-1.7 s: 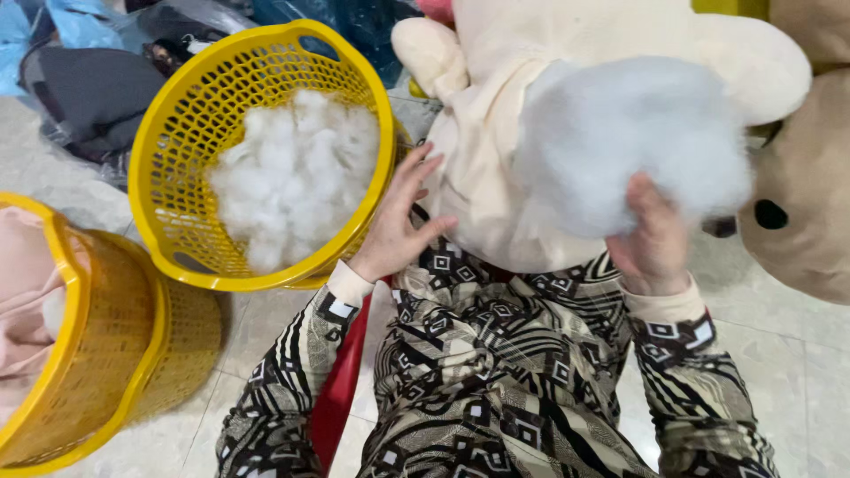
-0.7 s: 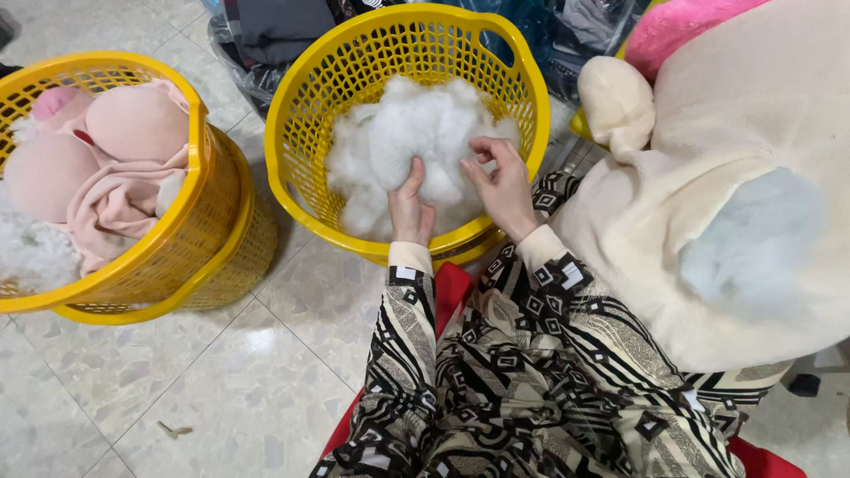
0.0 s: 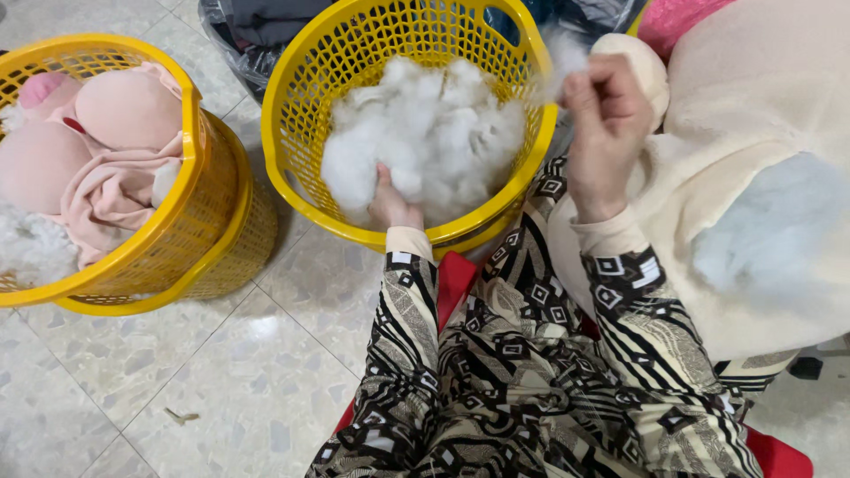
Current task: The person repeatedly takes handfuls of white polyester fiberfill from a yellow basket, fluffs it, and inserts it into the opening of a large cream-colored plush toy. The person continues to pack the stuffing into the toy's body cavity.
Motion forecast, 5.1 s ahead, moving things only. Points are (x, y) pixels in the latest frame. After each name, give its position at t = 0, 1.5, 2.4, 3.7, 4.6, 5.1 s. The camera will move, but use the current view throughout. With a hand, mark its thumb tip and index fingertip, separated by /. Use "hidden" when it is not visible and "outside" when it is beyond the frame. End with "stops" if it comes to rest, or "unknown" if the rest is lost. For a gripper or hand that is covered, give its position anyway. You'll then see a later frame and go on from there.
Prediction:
clump of white fiberfill: (372, 162) (398, 131) (445, 152) (462, 184) (494, 149) (441, 135)
left hand: (381, 162)/(379, 157) (393, 149)/(387, 136) (457, 151)/(440, 127) (402, 143)/(405, 143) (399, 142)/(389, 129) (464, 168)/(448, 139)
right hand: (571, 82)/(571, 94) (449, 150)/(482, 85) (482, 120)/(491, 83) (489, 176)/(489, 156) (514, 149)/(534, 114) (491, 161)/(499, 122)

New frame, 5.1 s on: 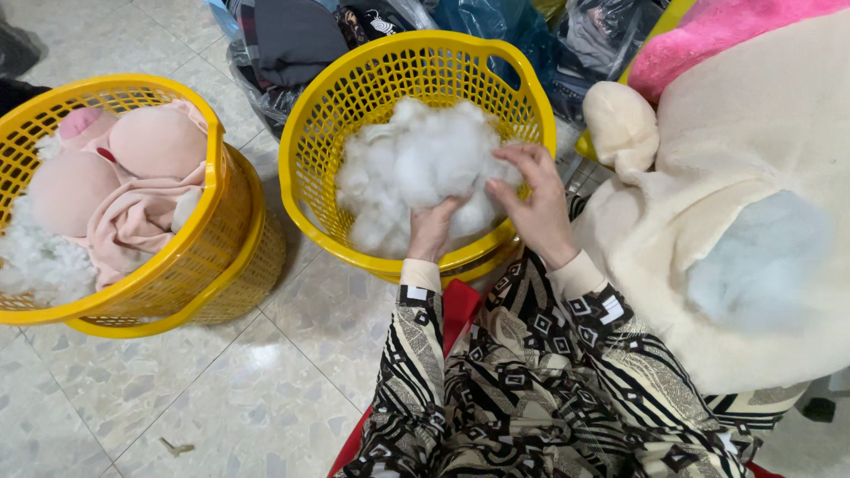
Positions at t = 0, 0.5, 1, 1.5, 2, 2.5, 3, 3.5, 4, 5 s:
clump of white fiberfill: (445, 162) (429, 175) (398, 181) (447, 174) (411, 170) (459, 165) (466, 177) (525, 190) (488, 179) (378, 165)
left hand: (466, 193)/(452, 166) (455, 192)/(436, 185) (416, 179)/(399, 173) (467, 195)/(447, 175) (434, 173)/(415, 171) (435, 179)/(453, 169) (453, 178)/(453, 173) (322, 149)/(315, 143) (468, 209)/(447, 167) (389, 175)/(380, 168)
right hand: (492, 186)/(499, 151) (602, 82)/(604, 98) (525, 137)/(539, 102) (486, 184)/(494, 177) (584, 132)/(595, 140) (462, 203)/(489, 144) (481, 207)/(486, 174) (533, 200)/(548, 174) (514, 202)/(536, 167) (587, 185)/(606, 183)

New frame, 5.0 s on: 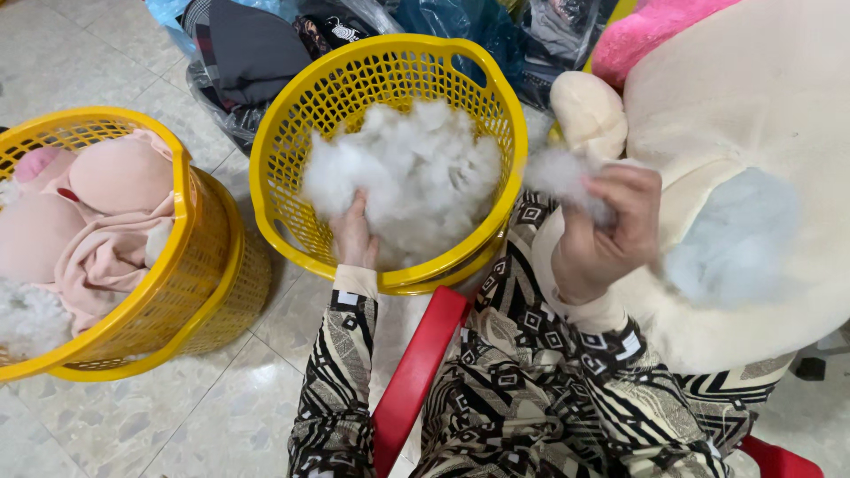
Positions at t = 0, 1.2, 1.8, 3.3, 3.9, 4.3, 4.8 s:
clump of white fiberfill: (352, 179) (471, 201) (508, 185) (264, 187) (418, 192) (386, 194) (388, 188)
left hand: (363, 188)/(354, 181) (449, 212)/(446, 208) (234, 210)/(234, 218) (303, 200)/(294, 186) (427, 238)/(421, 201) (388, 201)/(377, 179) (376, 194)/(389, 183)
right hand: (557, 188)/(576, 185) (468, 199)/(468, 180) (509, 188)/(515, 174) (490, 214)/(477, 195) (453, 203)/(459, 186) (443, 217)/(445, 216) (442, 202)/(449, 163)

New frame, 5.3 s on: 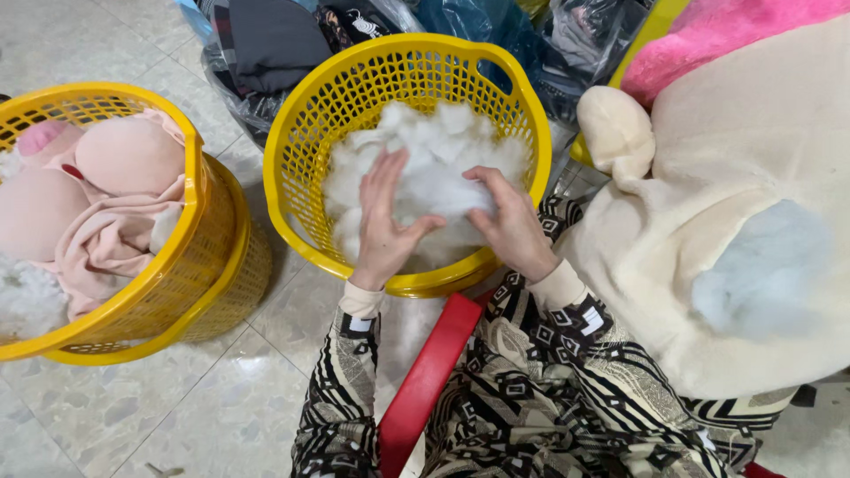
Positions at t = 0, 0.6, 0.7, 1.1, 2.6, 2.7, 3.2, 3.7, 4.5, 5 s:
clump of white fiberfill: (438, 197) (449, 211) (436, 232) (493, 201) (430, 196) (453, 213) (488, 246) (482, 220) (447, 253) (403, 219)
left hand: (437, 218)/(396, 162) (437, 211)/(426, 185) (405, 198)/(408, 193) (323, 180)/(316, 172) (424, 201)/(427, 201) (435, 202)/(446, 198) (276, 192)/(306, 185) (393, 194)/(376, 165) (447, 245)/(452, 226) (399, 205)/(386, 186)
right hand: (472, 213)/(472, 175) (447, 228)/(476, 159) (445, 235)/(449, 193) (498, 204)/(521, 165) (450, 214)/(484, 154) (449, 226)/(470, 171) (477, 235)/(477, 223) (491, 215)/(496, 185) (507, 220)/(497, 206) (453, 189)/(475, 136)

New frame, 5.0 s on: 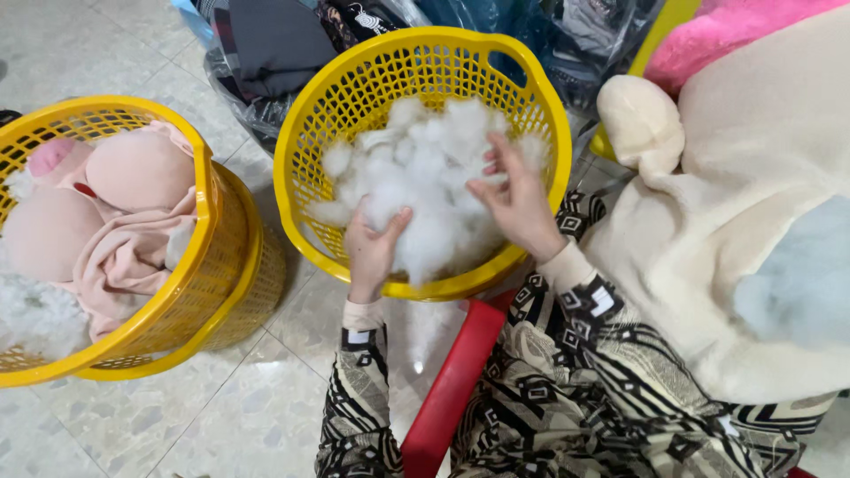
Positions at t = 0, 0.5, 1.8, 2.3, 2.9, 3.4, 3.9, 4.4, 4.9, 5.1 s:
clump of white fiberfill: (414, 219) (468, 242) (504, 225) (452, 210) (433, 250) (405, 222) (451, 251) (436, 240) (427, 233) (391, 219)
left hand: (409, 205)/(394, 185) (445, 204)/(444, 183) (400, 214)/(372, 169) (460, 225)/(447, 196) (427, 251)/(423, 223) (411, 235)/(392, 199) (438, 256)/(444, 236) (447, 257)/(397, 201) (423, 238)/(391, 210) (392, 222)/(373, 201)
right hand: (465, 185)/(486, 127) (461, 238)/(461, 204) (512, 223)/(516, 196) (490, 208)/(489, 171) (499, 146)/(481, 125) (458, 184)/(463, 133) (493, 170)/(492, 170) (483, 193)/(498, 143) (476, 228)/(480, 228) (553, 173)/(556, 166)

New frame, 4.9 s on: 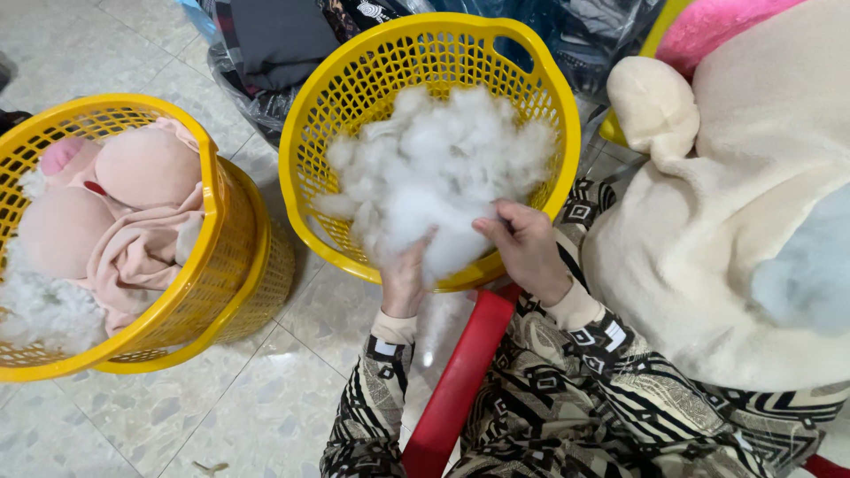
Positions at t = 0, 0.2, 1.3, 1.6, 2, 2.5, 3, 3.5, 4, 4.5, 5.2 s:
clump of white fiberfill: (432, 228) (395, 215) (495, 221) (497, 197) (463, 208) (459, 235) (465, 228) (510, 214) (487, 203) (490, 246) (456, 219)
left hand: (428, 234)/(396, 206) (396, 218)/(377, 197) (336, 210)/(338, 199) (385, 151)/(343, 130) (472, 213)/(452, 171) (474, 227)/(468, 211) (430, 213)/(454, 200) (349, 221)/(354, 226) (465, 220)/(455, 177) (476, 241)/(480, 226) (449, 236)/(427, 203)
right hand: (481, 223)/(485, 223) (559, 165)/(562, 158) (502, 224)/(502, 203) (509, 197)/(505, 174) (491, 222)/(493, 178) (556, 155)/(551, 140) (453, 237)/(456, 196) (505, 205)/(504, 191) (508, 207)/(506, 186) (525, 203)/(507, 192) (511, 218)/(490, 183)

